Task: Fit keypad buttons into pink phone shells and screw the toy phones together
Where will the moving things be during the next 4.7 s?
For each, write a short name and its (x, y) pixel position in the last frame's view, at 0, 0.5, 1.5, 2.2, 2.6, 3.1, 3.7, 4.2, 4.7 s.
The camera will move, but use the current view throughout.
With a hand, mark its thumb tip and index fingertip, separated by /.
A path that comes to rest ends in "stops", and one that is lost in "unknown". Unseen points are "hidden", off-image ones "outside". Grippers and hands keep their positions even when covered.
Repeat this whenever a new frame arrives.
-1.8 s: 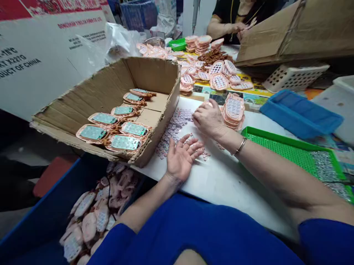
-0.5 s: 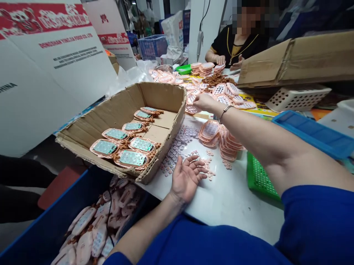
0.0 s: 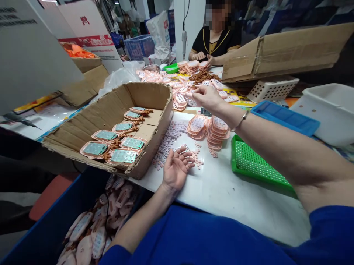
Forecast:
pink phone shell: (191, 96) (186, 165) (178, 174) (187, 171) (189, 171) (184, 171) (182, 170) stops
white keypad button sheet: hidden hidden (175, 127) (192, 145) (187, 163) (183, 169) (182, 169) (182, 168) (182, 165)
left hand: (172, 149)/(185, 149) (174, 150)/(187, 145) (165, 154)/(182, 152) (167, 154)/(192, 155) (169, 153)/(194, 151) (168, 156)/(192, 151) (164, 156)/(187, 152) (164, 154)/(187, 150) (163, 152)/(187, 146)
right hand: (193, 96)/(191, 99) (189, 185)/(184, 182) (179, 124)/(178, 128) (194, 142)/(195, 142) (194, 167)/(188, 165) (189, 186)/(185, 176) (197, 144)/(194, 148) (194, 149)/(190, 144) (198, 148)/(204, 152)

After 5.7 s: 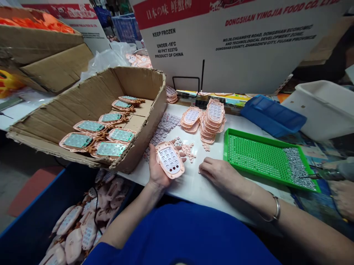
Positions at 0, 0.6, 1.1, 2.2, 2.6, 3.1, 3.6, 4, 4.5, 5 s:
pink phone shell: (170, 160) (172, 160) (172, 160) (174, 160) (177, 160) (179, 161) (177, 158) (173, 158) (169, 158) (169, 159)
white keypad button sheet: (169, 158) (171, 157) (170, 158) (172, 158) (177, 158) (179, 158) (178, 157) (174, 156) (171, 158) (171, 158)
small pink button strip: (200, 172) (202, 151) (199, 157) (201, 168) (193, 158) (190, 159) (183, 171) (179, 169) (175, 169) (175, 169)
left hand: (151, 145)/(174, 139) (151, 143)/(177, 137) (151, 145)/(176, 138) (151, 145)/(176, 139) (160, 143)/(181, 142) (159, 143)/(185, 139) (154, 144)/(184, 134) (151, 144)/(179, 135) (151, 145)/(174, 139) (152, 145)/(175, 139)
right hand: (200, 168)/(202, 172) (201, 153)/(202, 154) (202, 158)/(201, 161) (201, 165)/(205, 170) (201, 160)/(192, 160) (196, 163)/(187, 161) (188, 174)/(182, 174) (186, 177)/(178, 173) (179, 153)/(174, 149) (168, 116)/(169, 120)

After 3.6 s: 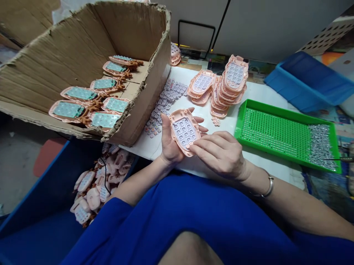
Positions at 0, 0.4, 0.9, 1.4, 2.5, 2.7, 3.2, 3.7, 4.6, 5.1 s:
pink phone shell: (185, 132) (179, 131) (174, 132) (174, 133) (180, 135) (179, 134) (176, 133) (173, 131) (200, 75) (188, 84)
white keypad button sheet: (185, 131) (180, 130) (175, 132) (175, 133) (180, 133) (179, 133) (177, 131) (173, 130) (199, 77) hidden
small pink button strip: (190, 146) (185, 145) (181, 144) (180, 144) (185, 145) (184, 144) (183, 143) (179, 142) hidden hidden
white keypad button sheet: hidden hidden hidden (172, 88) (193, 116) (191, 118) (195, 118) (199, 130) (204, 147) (204, 147)
left hand: (156, 116)/(193, 105) (153, 115)/(186, 105) (153, 118)/(180, 111) (154, 118)/(181, 111) (157, 115)/(185, 112) (156, 116)/(185, 111) (150, 118)/(180, 107) (146, 116)/(176, 108) (159, 116)/(176, 116) (150, 130)/(162, 130)
right hand: (196, 150)/(188, 150) (193, 153)/(184, 148) (187, 126)/(180, 122) (173, 82)/(174, 89) (196, 120)/(192, 112) (195, 122)/(193, 107) (206, 117)/(197, 114) (206, 145)/(207, 150) (190, 92)/(193, 99) (142, 48)/(151, 64)

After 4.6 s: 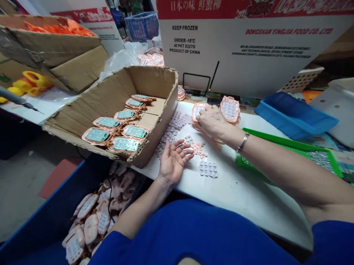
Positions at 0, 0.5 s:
pink phone shell: (200, 113) (192, 120)
left hand: (168, 141)/(183, 142) (163, 154)/(171, 153)
right hand: (193, 122)/(196, 127) (160, 95)/(164, 103)

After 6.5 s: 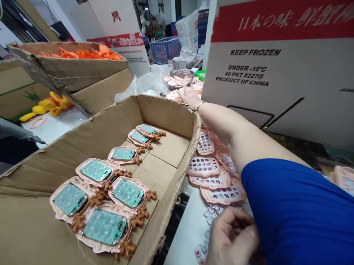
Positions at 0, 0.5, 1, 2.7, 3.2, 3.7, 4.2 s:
bunch of pink phone shells: hidden (177, 97) (191, 99) hidden hidden hidden hidden
pink phone shell: hidden hidden hidden hidden hidden (190, 98) (216, 119)
left hand: (260, 222)/(253, 226) (265, 228)/(258, 232) (290, 248)/(265, 238) (258, 224)/(261, 225) (263, 230)/(264, 228) (294, 256)/(271, 240) outside

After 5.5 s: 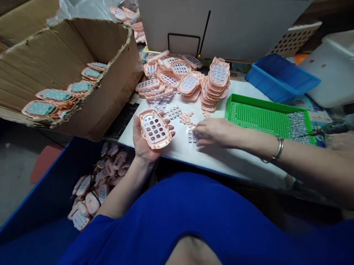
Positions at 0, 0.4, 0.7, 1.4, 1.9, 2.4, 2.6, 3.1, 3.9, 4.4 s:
white keypad button sheet: (193, 136) (200, 119) (200, 121) (196, 132) (202, 127) (223, 110) (229, 111) (192, 122) (187, 125) (177, 125)
pink phone shell: (155, 129) (173, 127) (183, 127) (180, 127) (195, 158) (186, 149) (184, 127) (190, 127) (187, 128) (177, 127)
left hand: (133, 112)/(161, 111) (154, 112)/(177, 113) (163, 113)/(189, 109) (155, 115)/(178, 110) (182, 127)/(204, 134) (176, 138)/(199, 128) (178, 128)/(187, 106) (179, 111)/(199, 106) (173, 111)/(185, 103) (159, 112)/(181, 106)
right hand: (196, 140)/(196, 136) (205, 117)/(205, 120) (203, 116)/(201, 119) (207, 124)/(204, 127) (215, 120)/(211, 123) (231, 105)/(226, 102) (225, 109)/(221, 108) (202, 131)/(190, 126) (191, 135)/(184, 132) (208, 110)/(201, 108)

